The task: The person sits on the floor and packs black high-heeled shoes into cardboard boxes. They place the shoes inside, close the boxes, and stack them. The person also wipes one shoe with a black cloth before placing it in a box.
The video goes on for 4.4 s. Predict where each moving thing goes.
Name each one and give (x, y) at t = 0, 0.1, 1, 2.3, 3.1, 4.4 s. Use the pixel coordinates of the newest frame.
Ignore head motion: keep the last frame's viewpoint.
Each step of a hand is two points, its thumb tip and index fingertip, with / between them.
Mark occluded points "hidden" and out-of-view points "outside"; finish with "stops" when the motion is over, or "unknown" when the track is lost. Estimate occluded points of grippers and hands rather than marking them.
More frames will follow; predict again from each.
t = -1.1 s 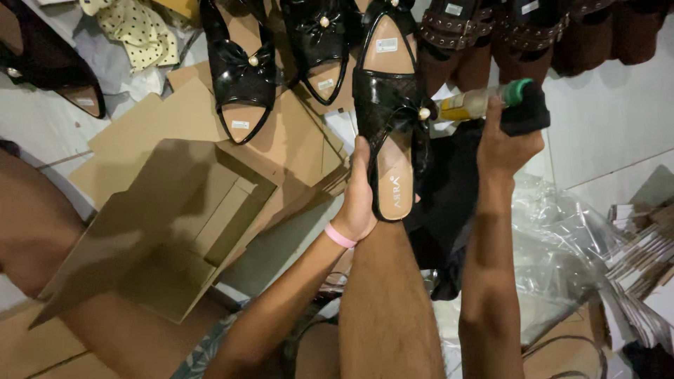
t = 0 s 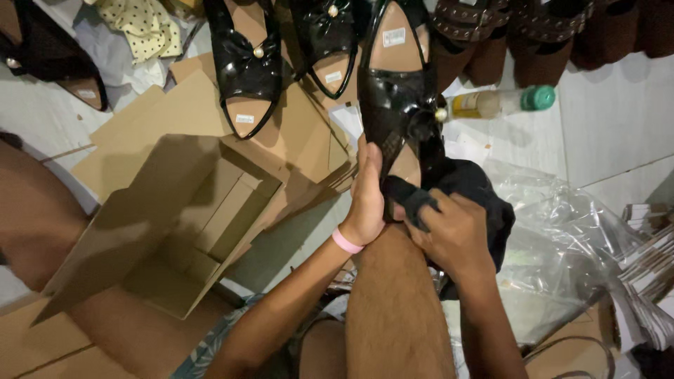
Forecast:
left hand: (373, 146)/(388, 120) (374, 146)/(388, 120) (371, 147)/(386, 120) (364, 147)/(384, 121) (367, 148)/(386, 120) (366, 149)/(375, 120)

